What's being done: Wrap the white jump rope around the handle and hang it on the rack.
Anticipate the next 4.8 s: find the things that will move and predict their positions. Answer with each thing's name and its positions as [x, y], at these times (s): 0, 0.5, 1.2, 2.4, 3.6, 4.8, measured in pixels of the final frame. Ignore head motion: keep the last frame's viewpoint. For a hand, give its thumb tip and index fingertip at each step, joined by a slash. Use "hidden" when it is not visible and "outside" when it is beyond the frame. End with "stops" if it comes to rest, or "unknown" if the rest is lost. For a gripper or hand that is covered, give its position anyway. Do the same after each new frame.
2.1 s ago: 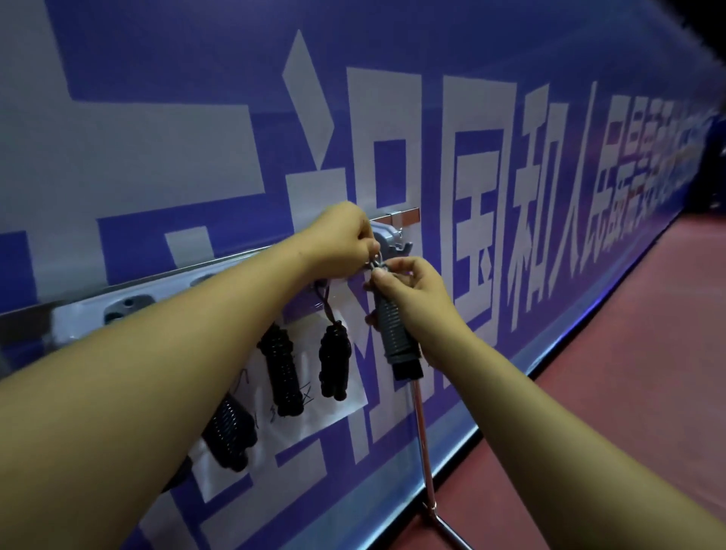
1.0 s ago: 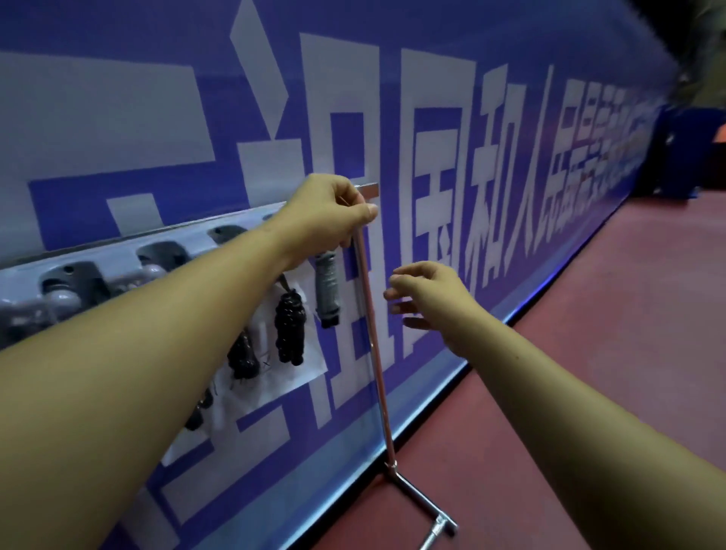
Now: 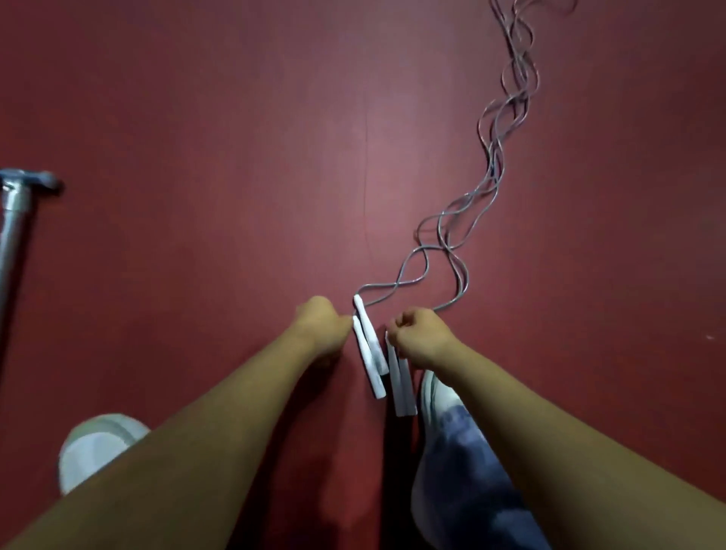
white-handled jump rope: [370, 346] [354, 355] hidden hidden hidden hidden
left hand: [349, 319]/[337, 341] [363, 332]/[354, 334] unknown
right hand: [393, 334]/[396, 343] [378, 337]/[375, 341] unknown

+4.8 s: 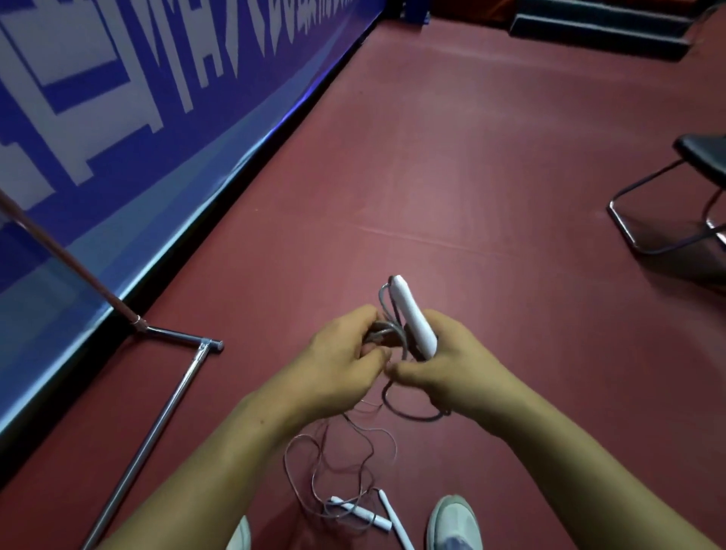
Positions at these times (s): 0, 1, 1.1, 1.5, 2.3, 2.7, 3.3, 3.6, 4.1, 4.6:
white-handled jump rope: [413, 329] [404, 350] [409, 330] [479, 291] [510, 298] [572, 309] [513, 313] [506, 323] [441, 336] [492, 319]
left hand: [386, 348]/[391, 343] [388, 299]/[410, 296] [372, 296]/[394, 293] [388, 394]/[383, 414] [323, 349]/[341, 327] [309, 364]/[301, 381] [437, 371]/[441, 362] [384, 285]/[400, 302] [422, 286]/[416, 321] [416, 383]/[434, 357]
right hand: [387, 366]/[402, 340] [359, 365]/[367, 361] [376, 345]/[386, 351] [445, 272]/[472, 292] [469, 293]/[488, 309] [545, 288]/[560, 295] [493, 325]/[505, 344] [468, 341]/[490, 353] [406, 354]/[407, 345] [460, 315]/[472, 326]

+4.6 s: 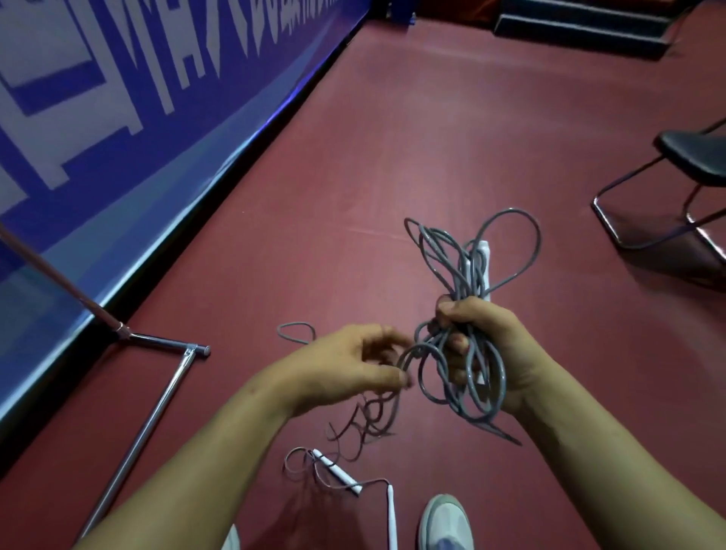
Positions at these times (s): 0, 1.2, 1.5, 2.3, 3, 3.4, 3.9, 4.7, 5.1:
white-handled jump rope: [471, 318] [539, 309] [512, 309] [532, 330] [487, 332] [485, 358] [418, 442] [431, 472] [428, 475]
white-handled jump rope: [362, 488] [362, 488] [362, 488] [362, 488] [362, 488] [362, 488] [362, 488] [380, 441] [383, 423]
left hand: [397, 385]/[415, 358] [300, 376]/[303, 337] [456, 389]/[466, 346] [327, 288]/[329, 314] [361, 322]/[372, 318] [350, 371]/[356, 382] [323, 465]/[327, 473] [363, 485]/[371, 486] [370, 466]/[370, 458]
right hand: [439, 314]/[450, 326] [501, 299]/[517, 311] [477, 301]/[496, 319] [481, 322]/[497, 328] [459, 335]/[455, 330] [468, 361]/[467, 360] [407, 455]/[407, 449] [420, 479]/[413, 466] [416, 480]/[409, 471]

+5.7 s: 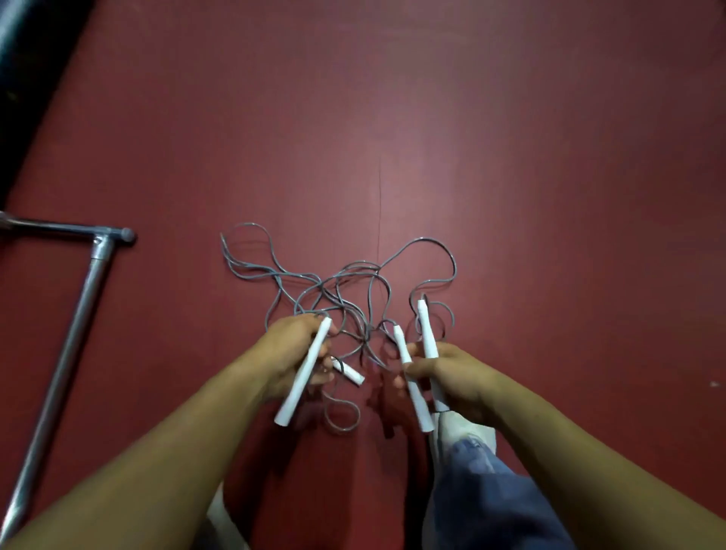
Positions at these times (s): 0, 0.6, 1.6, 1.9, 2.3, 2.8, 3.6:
white-handled jump rope: [422, 365] [357, 298] hidden [209, 157] hidden [483, 403] outside
white-handled jump rope: [306, 370] [173, 428] hidden hidden hidden [559, 245] hidden
left hand: [327, 324]/[334, 332] [263, 242]/[299, 262] unknown
right hand: [403, 373]/[399, 368] [261, 334]/[188, 301] [308, 242]/[378, 166] unknown

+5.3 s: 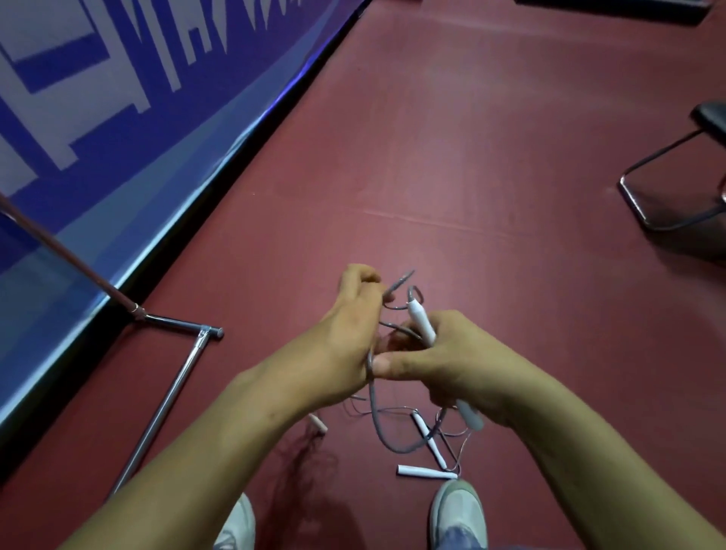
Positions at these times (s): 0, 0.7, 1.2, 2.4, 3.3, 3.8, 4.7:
white-handled jump rope: [431, 354] [465, 364] [570, 298] [471, 316] [425, 348] [539, 313] [471, 350]
right hand: [368, 369]/[394, 369] [418, 335]/[421, 346] [547, 243]/[532, 258] [446, 267]/[434, 288] [376, 354]/[379, 362] [508, 278]/[485, 274] [415, 315]/[424, 332]

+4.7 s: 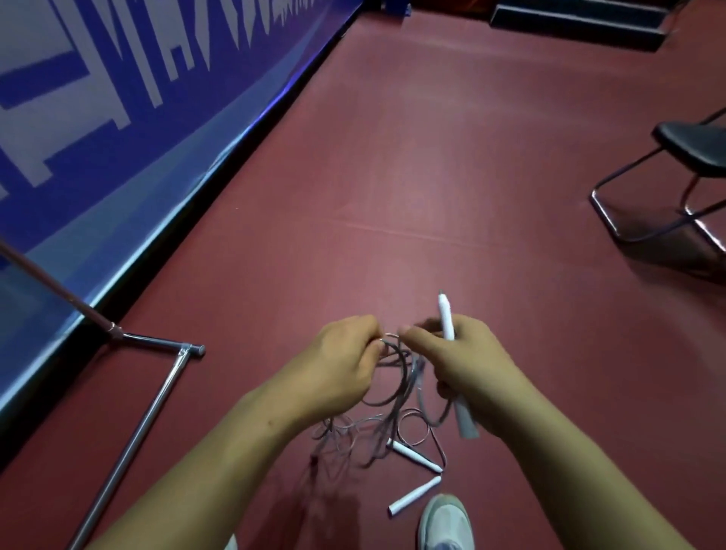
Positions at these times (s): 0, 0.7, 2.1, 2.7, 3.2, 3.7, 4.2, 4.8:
white-handled jump rope: [451, 365] [442, 357] [464, 339] [413, 361] [478, 329] [415, 349] [492, 317] [483, 346]
left hand: [382, 340]/[380, 352] [354, 330]/[352, 339] [341, 342]/[312, 374] [351, 337]/[383, 296] [322, 313]/[301, 352] [370, 336]/[352, 324] [355, 398]/[351, 386] [294, 293]/[311, 272]
right hand: [396, 331]/[405, 347] [394, 323]/[403, 315] [461, 291]/[444, 293] [371, 318]/[366, 364] [456, 277]/[445, 292] [368, 316]/[376, 334] [475, 263]/[476, 274] [452, 327]/[456, 347]

